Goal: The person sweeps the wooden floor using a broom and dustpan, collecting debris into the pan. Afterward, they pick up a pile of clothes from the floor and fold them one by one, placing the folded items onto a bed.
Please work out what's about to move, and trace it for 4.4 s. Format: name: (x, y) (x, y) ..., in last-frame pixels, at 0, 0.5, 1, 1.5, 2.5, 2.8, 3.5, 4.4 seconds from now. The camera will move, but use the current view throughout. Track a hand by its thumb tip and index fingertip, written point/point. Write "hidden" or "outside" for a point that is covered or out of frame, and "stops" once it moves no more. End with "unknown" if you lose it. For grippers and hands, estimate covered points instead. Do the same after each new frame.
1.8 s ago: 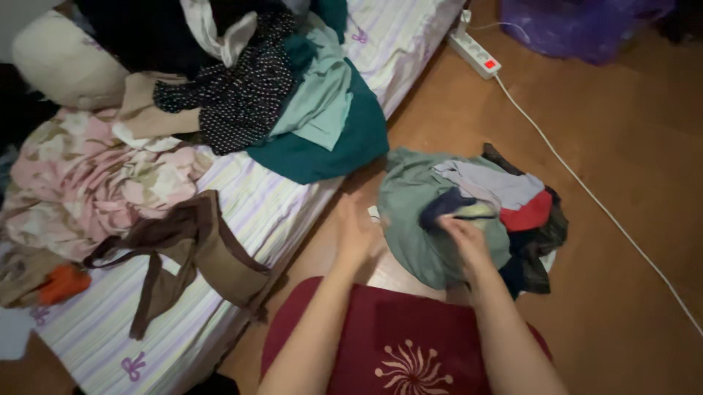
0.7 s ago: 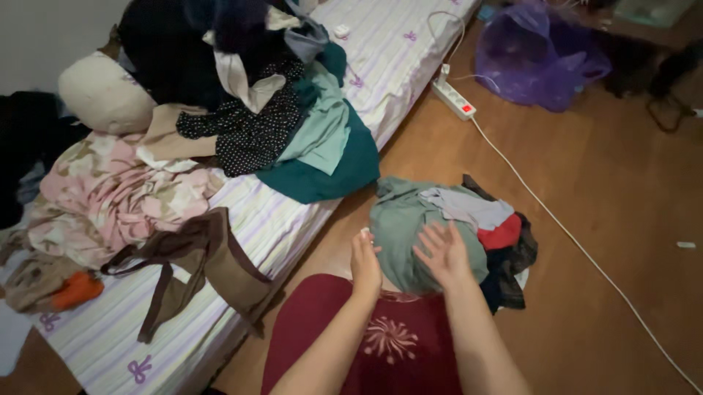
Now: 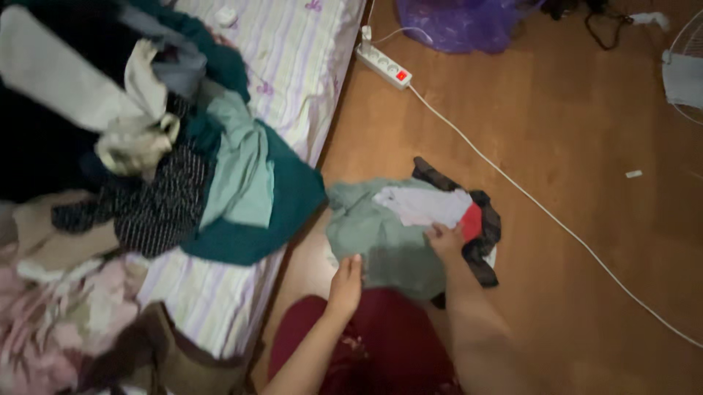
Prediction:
light grey and red clothes bunch: (434, 208) (385, 222) (341, 257) outside stops
sage green garment: (379, 244) (379, 244) (379, 244) (379, 244) (355, 229) (296, 269) (357, 238) (160, 252)
left hand: (357, 257)/(361, 260) (372, 249)/(367, 214) (343, 223)/(336, 208) (241, 247)/(267, 237) (310, 272)/(306, 259) (266, 227)/(283, 211) (307, 229)/(341, 228) (265, 280)/(280, 278)
right hand: (424, 226)/(433, 219) (414, 233)/(418, 229) (370, 236)/(368, 222) (315, 194)/(305, 182) (353, 230)/(341, 231) (436, 242)/(410, 226) (383, 225)/(367, 212) (425, 249)/(434, 245)

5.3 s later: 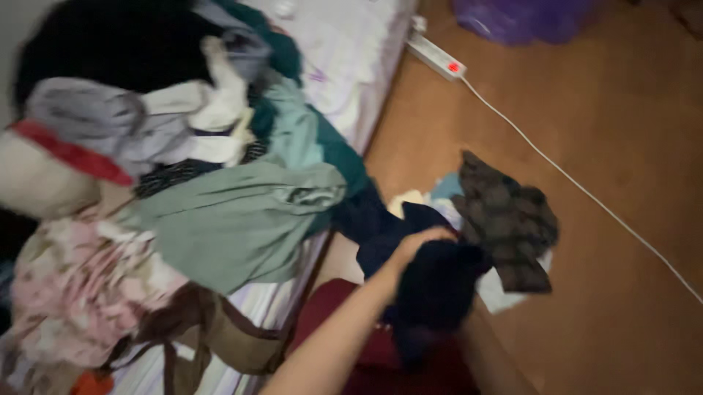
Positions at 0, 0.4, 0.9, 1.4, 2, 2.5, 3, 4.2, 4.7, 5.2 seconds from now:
navy garment: (428, 274) (405, 228) (187, 122) stops
dark brown plaid shirt: (507, 219) (507, 219) (507, 219) (507, 219) (446, 206) (435, 260) (204, 145) (224, 197) stops
blue and white plaid shirt: (443, 208) (443, 208) (443, 208) (443, 208) (443, 208) (443, 208) (443, 208) (445, 215) (413, 229) (470, 238)
left hand: (446, 276)/(448, 250) (344, 206)/(358, 202) (252, 200)/(273, 192) (332, 233)/(350, 239) (423, 249)/(420, 254) (414, 235)/(426, 234) (296, 238)/(310, 232) (378, 249)/(375, 243) (417, 243)/(408, 223) (392, 250)/(388, 247)
right hand: (418, 291)/(423, 262) (379, 210)/(370, 197) (405, 202)/(397, 202) (439, 253)/(448, 246) (437, 250)/(443, 242) (445, 250)/(441, 244) (305, 155)/(284, 143) (424, 232)/(437, 226) (424, 262)/(438, 254) (489, 247)/(483, 244)

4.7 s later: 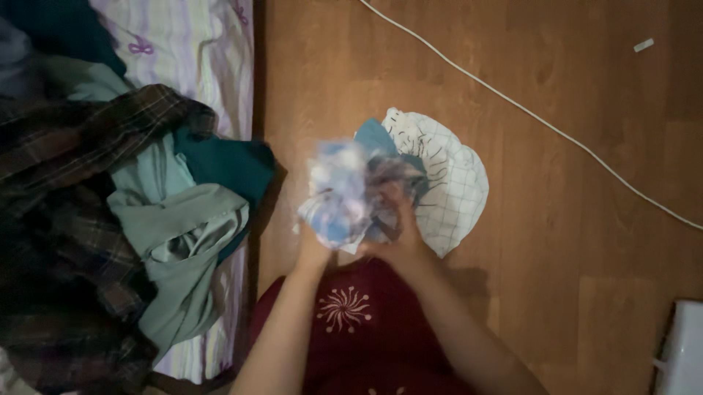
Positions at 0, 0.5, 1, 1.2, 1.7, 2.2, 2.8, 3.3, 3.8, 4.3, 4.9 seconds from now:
blue and white plaid shirt: (351, 195) (423, 185) (20, 213) stops
pale yellow and blue clothes bunch: (376, 140) (376, 140) (376, 140) (376, 140) (373, 175) (372, 232) outside stops
white garment with black squiggles: (423, 154) (423, 154) (423, 154) (423, 154) (423, 154) (423, 154) (423, 154) (361, 167) (335, 224) (390, 196) outside
left hand: (355, 214)/(342, 192) (332, 225)/(331, 218) (335, 221)/(347, 220) (315, 227)/(325, 225) (329, 237)/(335, 239) (363, 236)/(366, 222) (332, 221)/(335, 219) (296, 227)/(301, 229) (324, 223)/(313, 207) (293, 215)/(306, 207) (308, 228)/(324, 228)
right hand: (363, 239)/(377, 227) (438, 201)/(433, 194) (244, 224)/(216, 178) (371, 183)/(362, 181) (376, 201)/(385, 193) (363, 248)/(382, 212) (306, 184)/(304, 159) (368, 204)/(377, 188) (344, 254)/(345, 242) (391, 208)/(394, 188) (330, 188)/(307, 175)

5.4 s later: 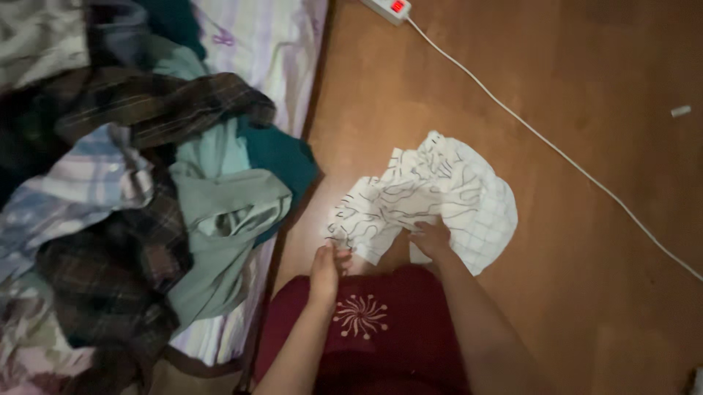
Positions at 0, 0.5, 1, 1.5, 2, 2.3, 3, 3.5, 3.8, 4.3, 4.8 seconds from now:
white buttoned shirt with black squiggles: (401, 192) (401, 192) (392, 184) (402, 232) outside stops
white grid-checked garment: (487, 217) (487, 217) (487, 217) (487, 217) (487, 217) (487, 217) (354, 272) outside (273, 392) (369, 248) (311, 149)
left hand: (327, 244)/(339, 246) (334, 244)/(341, 246) (339, 238)/(335, 234) (359, 231)/(356, 216) (347, 241)/(343, 235) (345, 230)/(342, 224) (372, 283)/(378, 260) outside outside/(228, 391) (331, 236)/(347, 232) (296, 165)/(311, 151)
right hand: (407, 236)/(416, 222) (396, 221)/(400, 210) (387, 250)/(385, 253) (422, 220)/(414, 216) (406, 194)/(404, 194) (430, 222)/(435, 224) (381, 338)/(402, 328) outside/(309, 375) outside/(270, 387) (333, 281)/(320, 257) (329, 164)/(314, 143)

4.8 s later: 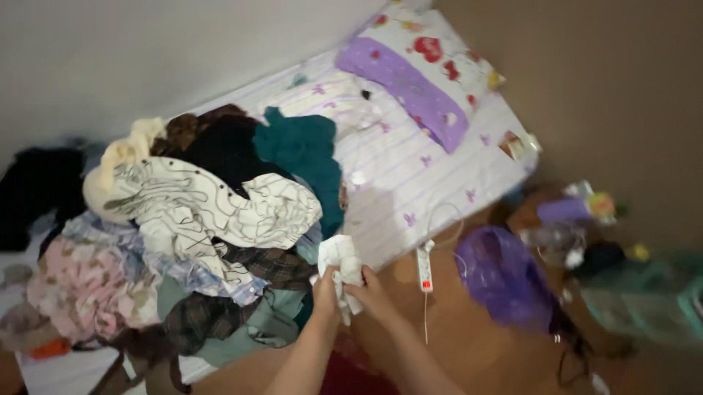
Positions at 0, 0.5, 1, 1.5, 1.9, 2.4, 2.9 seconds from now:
white grid-checked garment: (341, 267) (302, 213) (299, 190) (319, 261) (390, 239) (452, 177) (558, 215)
small white object: (357, 178) (357, 178) (320, 199) (273, 226) hidden hidden hidden
left hand: (334, 271)/(342, 270) (292, 207)/(295, 206) (291, 188)/(289, 190) (319, 257)/(318, 275) (391, 263)/(381, 273) (444, 198)/(433, 207) (575, 206)/(561, 215)
right hand: (347, 287)/(348, 271) (326, 187)/(330, 183) (302, 168)/(306, 150) (282, 234)/(272, 229) (396, 256)/(383, 267) (458, 185)/(452, 201) (556, 192)/(567, 208)

